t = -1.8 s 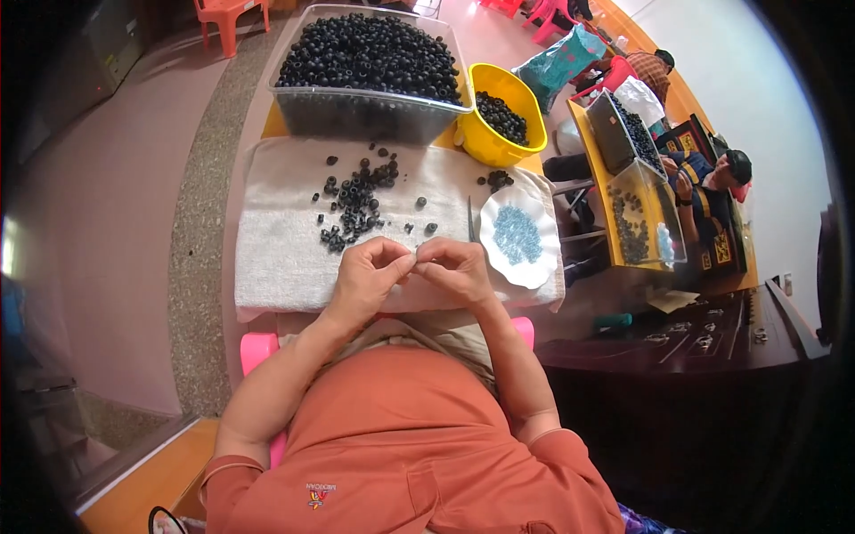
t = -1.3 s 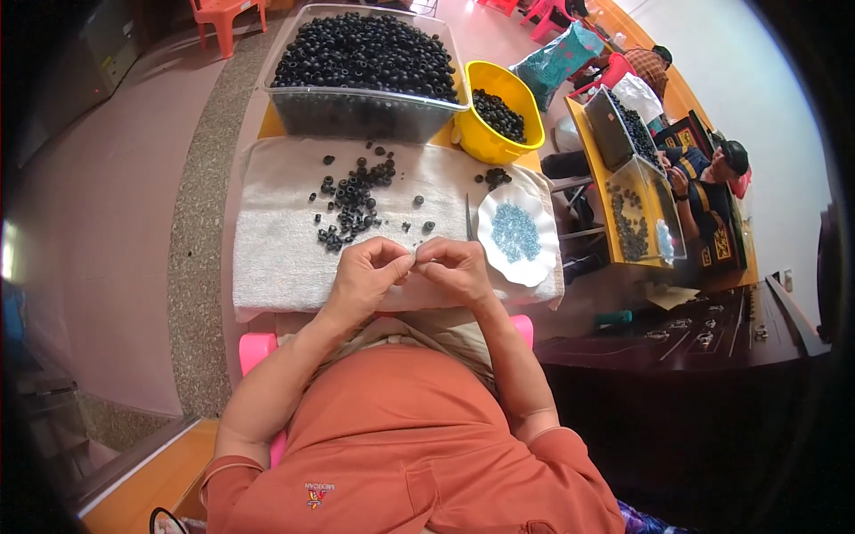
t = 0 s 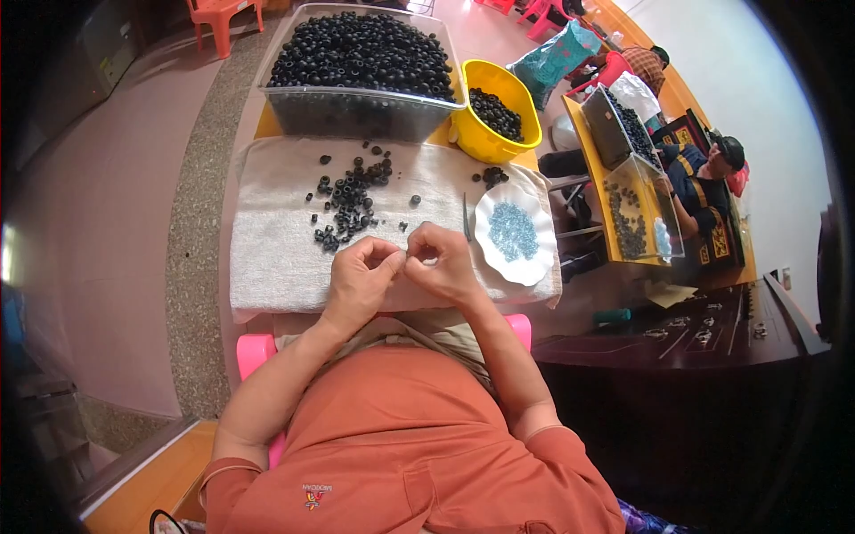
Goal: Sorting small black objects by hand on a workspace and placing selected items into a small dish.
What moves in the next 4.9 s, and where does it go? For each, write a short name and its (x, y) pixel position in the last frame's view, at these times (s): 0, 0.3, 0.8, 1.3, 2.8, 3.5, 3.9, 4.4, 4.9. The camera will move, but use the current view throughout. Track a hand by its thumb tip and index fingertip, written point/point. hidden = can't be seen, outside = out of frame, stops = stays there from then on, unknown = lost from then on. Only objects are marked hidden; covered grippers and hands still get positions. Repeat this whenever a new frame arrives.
small black plastic cap: (406, 256) (411, 220) (408, 210) stops
right hand: (410, 257)/(418, 254) (420, 230)/(424, 223) (501, 241)/(498, 233) (501, 244)/(498, 236) (501, 247)/(497, 242) (508, 242)/(502, 237) stops

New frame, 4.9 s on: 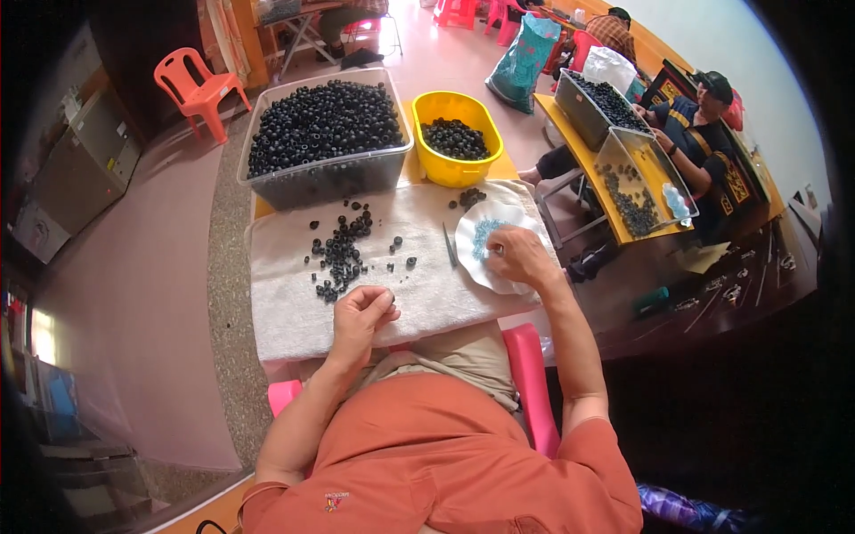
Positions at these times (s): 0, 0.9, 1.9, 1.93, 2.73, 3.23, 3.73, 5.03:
tiny translucent blue insert: hidden hidden hidden hidden (489, 254) (478, 264) stops
right hand: (496, 255)/(496, 250) (498, 250)/(494, 245) (503, 247)/(504, 245) (503, 247)/(504, 245) (492, 255)/(490, 250) (480, 269)/(477, 261) (484, 264)/(478, 263) (482, 272)/(476, 264)

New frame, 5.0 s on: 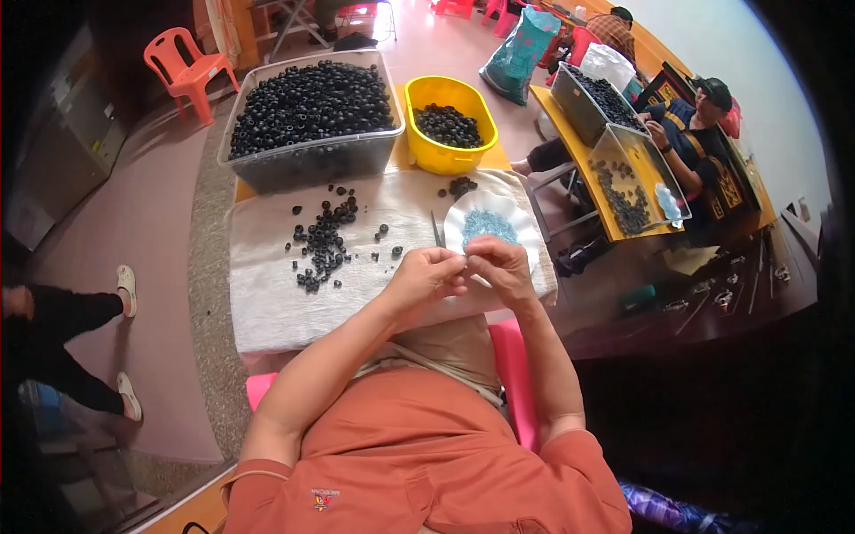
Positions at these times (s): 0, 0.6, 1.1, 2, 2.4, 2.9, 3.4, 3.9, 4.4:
tiny translucent blue insert: (466, 259) (431, 278) (414, 281) (375, 257) (370, 255) (364, 252) (370, 257) (376, 261) (382, 268)
left hand: (462, 257)/(466, 264) (423, 270)/(426, 269) (408, 281)/(411, 279) (366, 259)/(366, 257) unknown
right hand: (470, 263)/(464, 254) (435, 275)/(432, 271) (418, 288)/(416, 282) (408, 253)/(406, 248) (396, 257)/(386, 244) (386, 259)/(377, 251) (390, 250)/(387, 249) (390, 256)/(387, 253) (388, 262)/(385, 260)

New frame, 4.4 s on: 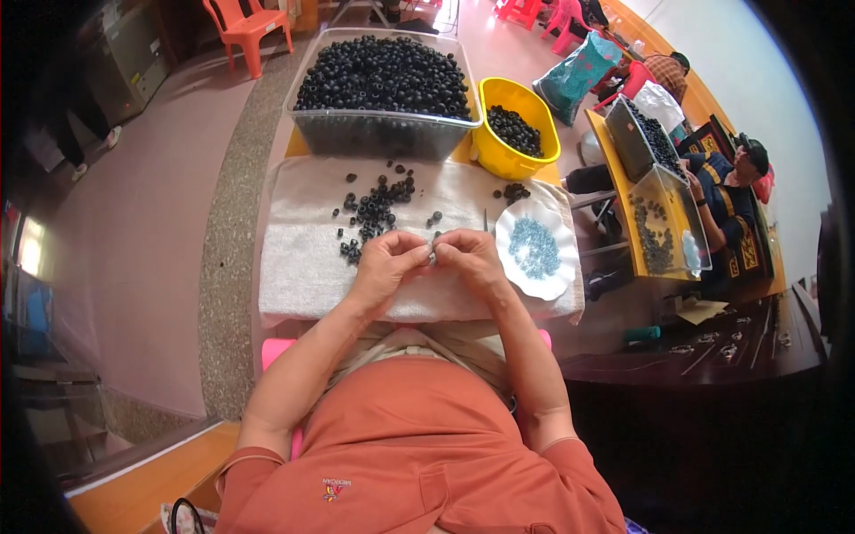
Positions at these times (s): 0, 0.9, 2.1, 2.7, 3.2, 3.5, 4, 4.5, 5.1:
right hand: (439, 249)/(435, 247) (430, 253)/(430, 238) (424, 253)/(426, 234) (421, 251)/(422, 232) (424, 250)/(429, 237) (426, 256)/(431, 241) (436, 251)/(442, 232) (506, 161)/(508, 144) (415, 207)/(408, 193)

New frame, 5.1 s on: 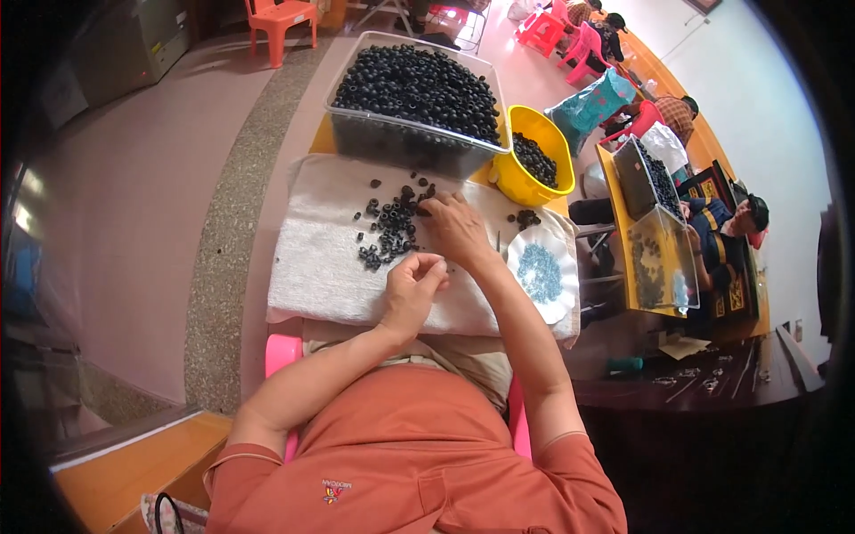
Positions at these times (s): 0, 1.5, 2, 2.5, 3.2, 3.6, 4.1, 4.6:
small black plastic cap: (422, 210) (449, 261) (457, 268) stops
right hand: (431, 221)/(425, 207) (448, 274)/(448, 257) (453, 280)/(451, 265) (454, 275)/(457, 266) (465, 276)/(462, 270) stops

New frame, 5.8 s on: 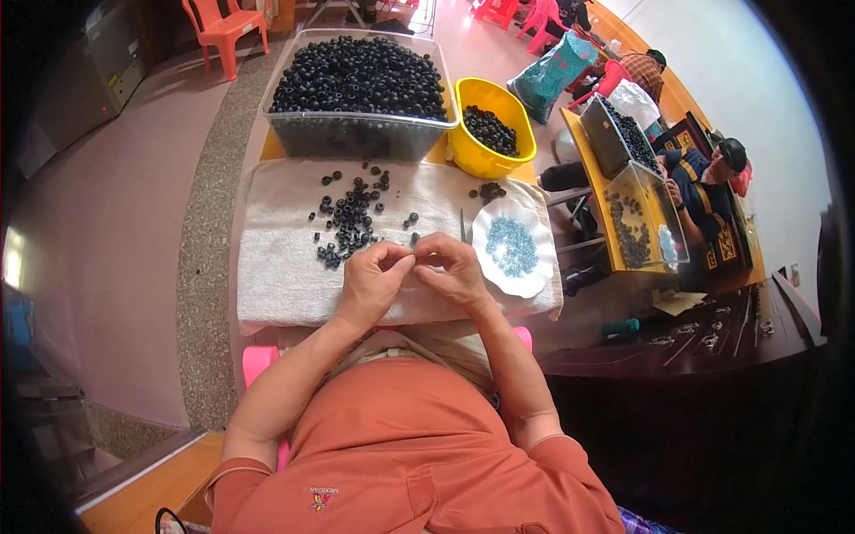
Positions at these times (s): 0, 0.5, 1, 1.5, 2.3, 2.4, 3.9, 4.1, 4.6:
right hand: (419, 269)/(418, 255) (423, 272)/(422, 263) (423, 271)/(421, 263) (423, 270)/(422, 264) (420, 271)/(420, 264) (420, 272)/(419, 264) (467, 247)/(466, 241) (504, 259)/(504, 251) (500, 262)/(498, 255)

